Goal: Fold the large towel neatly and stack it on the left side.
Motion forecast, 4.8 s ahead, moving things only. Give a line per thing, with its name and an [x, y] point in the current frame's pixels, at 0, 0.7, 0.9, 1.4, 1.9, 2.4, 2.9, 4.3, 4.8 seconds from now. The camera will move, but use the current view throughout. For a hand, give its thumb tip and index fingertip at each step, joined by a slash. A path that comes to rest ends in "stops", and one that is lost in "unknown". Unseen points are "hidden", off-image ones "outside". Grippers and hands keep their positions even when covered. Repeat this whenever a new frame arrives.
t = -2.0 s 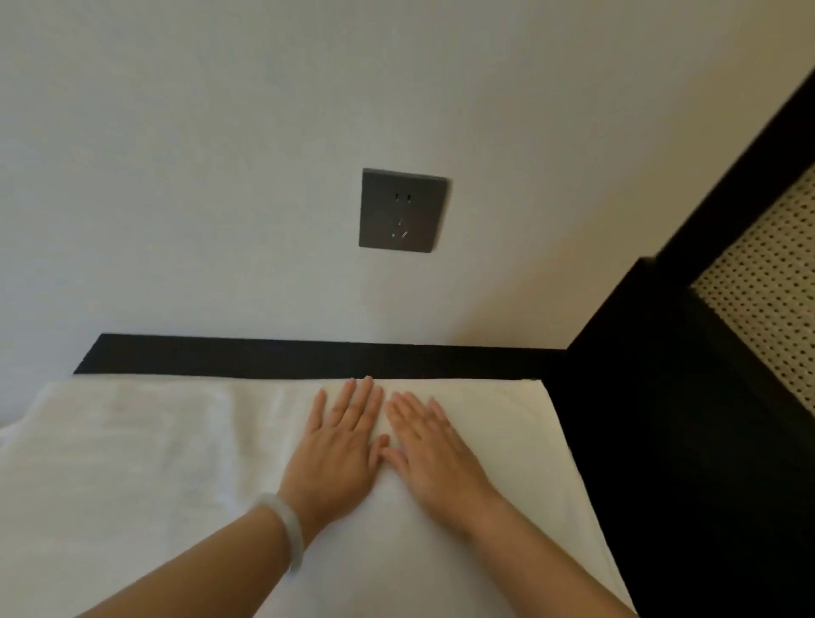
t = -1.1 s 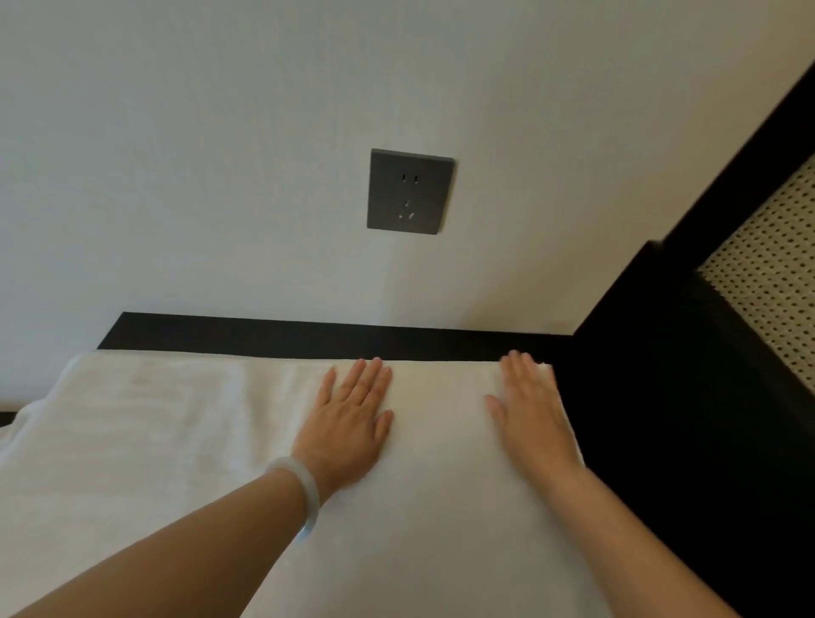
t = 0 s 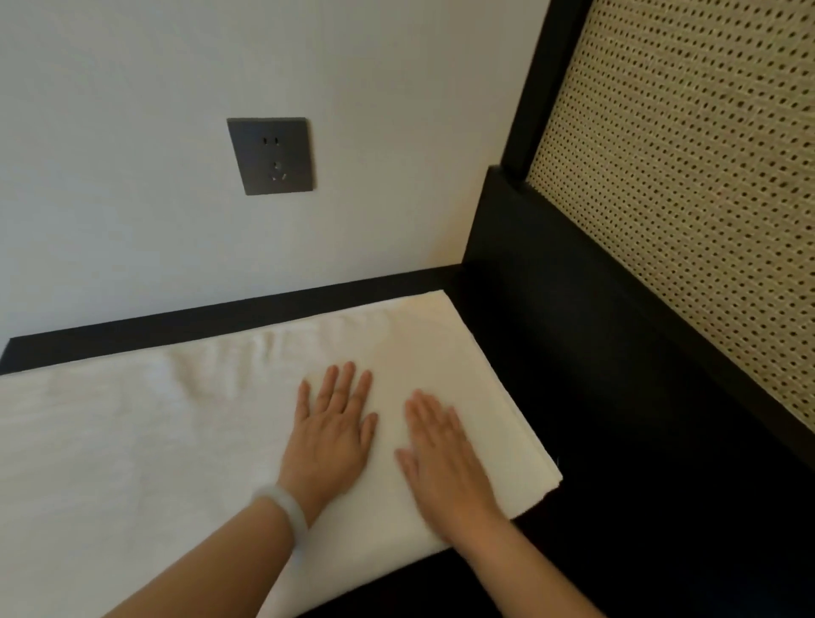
left hand: [370, 415]/[362, 382] [316, 509]/[315, 458] [197, 522]/[186, 469] [171, 442]/[169, 413] [183, 371]/[181, 347] [233, 364]/[229, 339] [310, 418]/[313, 381] [154, 533]/[157, 484] [80, 520]/[87, 478]
right hand: [402, 446]/[413, 407] [412, 447]/[419, 396] [414, 441]/[425, 395] [312, 406]/[318, 367] [318, 339]/[325, 311] [384, 313]/[402, 292] [448, 331]/[463, 308] [202, 471]/[217, 419] [114, 476]/[138, 441]

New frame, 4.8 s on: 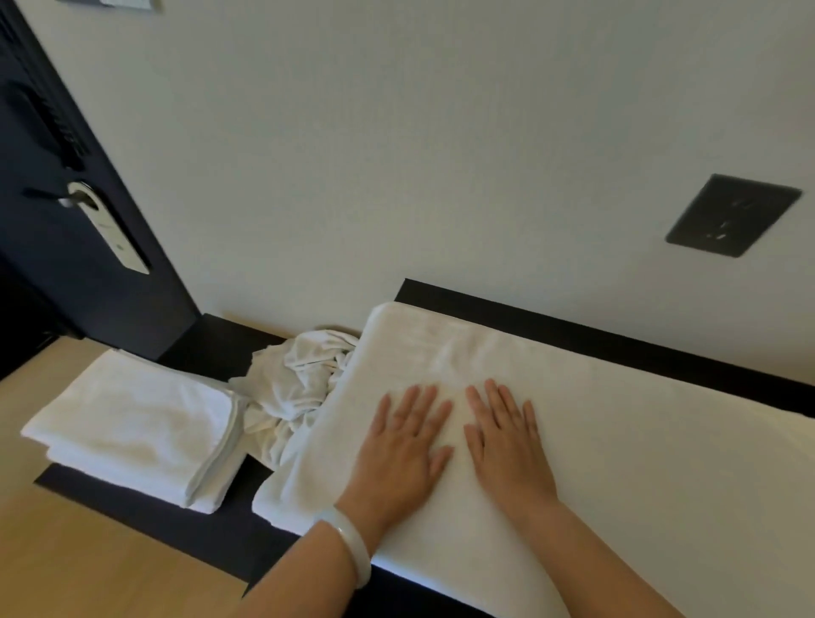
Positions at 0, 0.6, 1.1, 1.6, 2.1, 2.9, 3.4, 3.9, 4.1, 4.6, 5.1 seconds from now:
large white towel: [573, 484] [573, 484] [573, 484] [573, 484] [573, 484] [529, 465] [540, 466] [493, 467] [480, 462] [473, 458] [466, 454]
left hand: [444, 442]/[439, 409] [414, 324]/[396, 299] [437, 318]/[428, 291] [475, 404]/[459, 372] [569, 477]/[548, 446] [586, 476]/[572, 435] [586, 477]/[572, 433] [537, 425]/[545, 413] [506, 428]/[502, 417] [554, 502]/[517, 481] [522, 497]/[498, 498]
right hand: [468, 422]/[471, 400] [473, 402]/[483, 392] [476, 388]/[484, 363] [518, 432]/[525, 413] [770, 566]/[756, 502] outside outside [623, 476]/[610, 443] [580, 461]/[566, 453] [540, 393]/[569, 380] [533, 380]/[553, 359]

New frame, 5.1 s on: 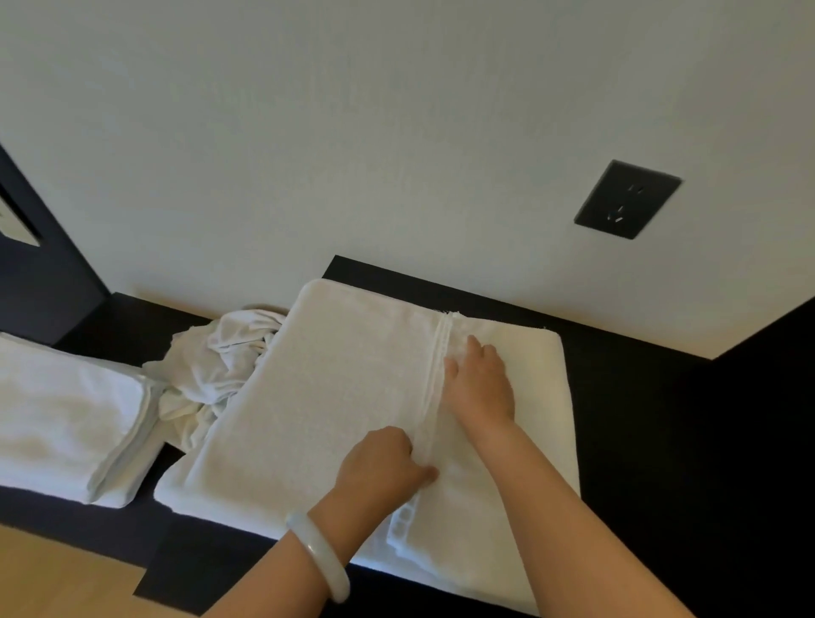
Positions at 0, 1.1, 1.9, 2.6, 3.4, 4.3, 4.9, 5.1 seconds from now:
large white towel: [388, 427] [482, 436] [481, 439] [477, 431] [477, 433] [470, 432] [485, 430] [485, 430]
left hand: [436, 464]/[413, 466] [566, 450]/[535, 411] [551, 480]/[527, 480] [560, 492]/[534, 496] [558, 561]/[544, 589] [557, 577]/[528, 584] [599, 485]/[596, 435] [605, 419]/[598, 371]
right hand: [452, 353]/[473, 334] [608, 406]/[623, 377] [535, 338]/[544, 334] [647, 478]/[668, 450] outside [675, 566]/[685, 517] [631, 490]/[629, 460] [642, 438]/[667, 408]

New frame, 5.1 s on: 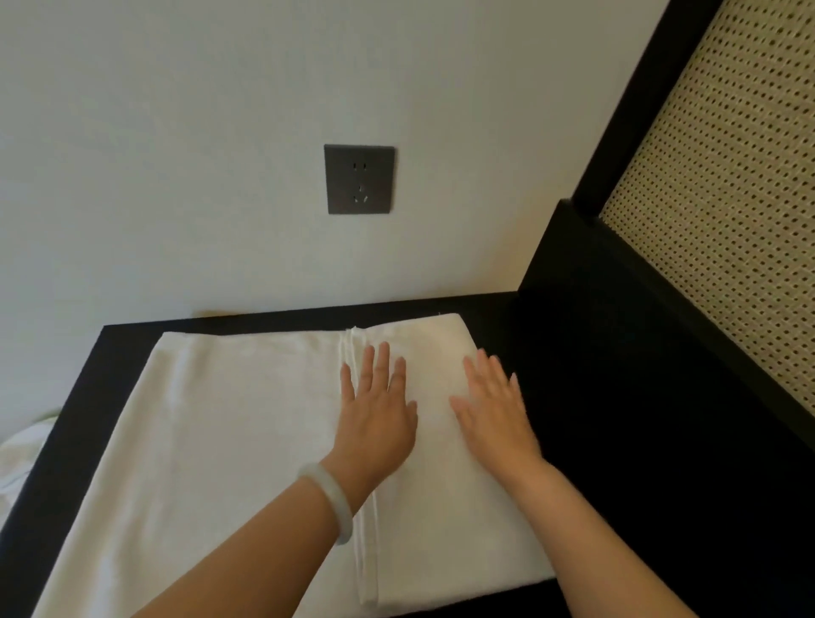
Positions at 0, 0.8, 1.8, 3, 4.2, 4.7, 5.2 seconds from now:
large white towel: [299, 459] [307, 443] [311, 456] [311, 456] [282, 477] [341, 470] [376, 459]
left hand: [414, 392]/[400, 348] [400, 386]/[387, 355] [405, 375]/[389, 340] [262, 490]/[251, 453] [57, 466]/[71, 479] [344, 397]/[330, 378] [379, 433]/[387, 385]
right hand: [452, 395]/[470, 356] [434, 307]/[447, 331] [433, 334]/[453, 310] [364, 434]/[387, 378] [289, 437]/[317, 388] [401, 394]/[390, 393] [435, 428]/[450, 407]

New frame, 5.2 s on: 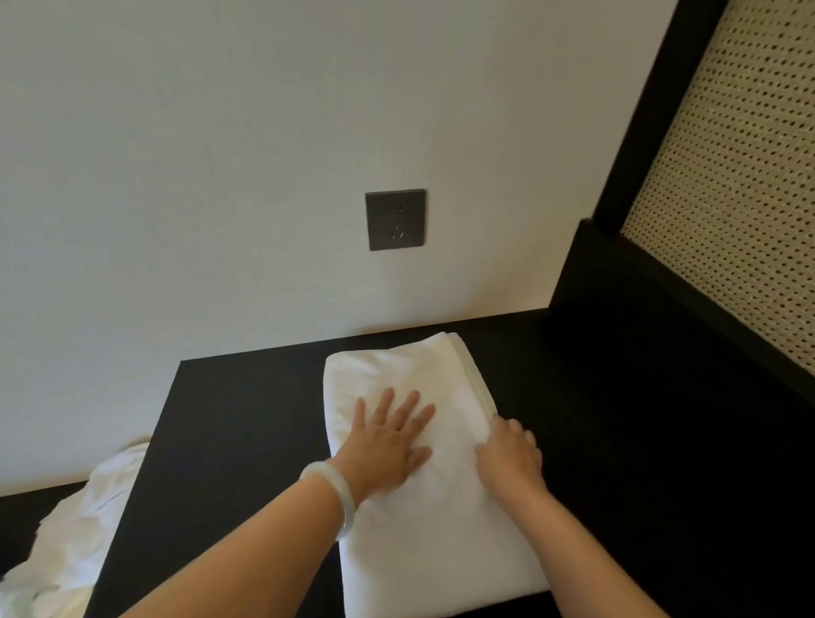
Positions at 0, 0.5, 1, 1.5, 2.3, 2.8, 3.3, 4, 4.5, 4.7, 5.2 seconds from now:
large white towel: [427, 471] [364, 516] [364, 529] [356, 507] [362, 512] [362, 512] [362, 512] [348, 519] [339, 523] stops
left hand: [428, 447]/[432, 401] [357, 536]/[333, 490] [261, 466]/[253, 443] [222, 421]/[221, 429] [310, 420]/[303, 402] [265, 433]/[252, 413] [329, 471]/[318, 436] [474, 528]/[477, 473] [435, 523]/[432, 472] [385, 524]/[381, 481] [310, 521]/[292, 483]
right hand: [480, 440]/[493, 421] [384, 439]/[355, 413] [466, 423]/[472, 407] [454, 381]/[455, 386] [413, 389]/[415, 369] [442, 392]/[458, 361] [501, 452]/[502, 436] [523, 555]/[532, 559] [492, 518]/[489, 464] [452, 489]/[461, 455] [401, 430]/[413, 395]

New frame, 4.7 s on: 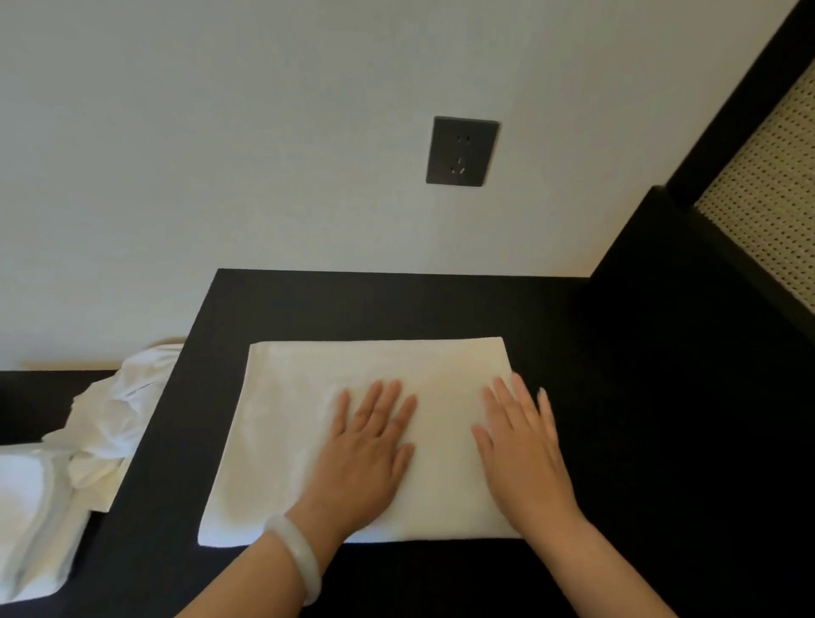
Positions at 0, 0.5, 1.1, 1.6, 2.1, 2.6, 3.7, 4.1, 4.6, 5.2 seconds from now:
left hand: [406, 448]/[404, 410] [335, 433]/[319, 398] [238, 504]/[228, 506] [227, 490]/[225, 508] [315, 456]/[311, 436] [255, 451]/[236, 418] [265, 401]/[250, 360] [321, 378]/[315, 362] [328, 415]/[328, 377] [273, 418]/[231, 412]
right hand: [477, 427]/[486, 399] [432, 366]/[446, 337] [331, 434]/[347, 398] [311, 444]/[342, 396] [342, 437]/[356, 403] [344, 433]/[352, 400] [453, 367]/[474, 335] [444, 352]/[448, 332] [447, 401]/[450, 366] [504, 395]/[514, 403]

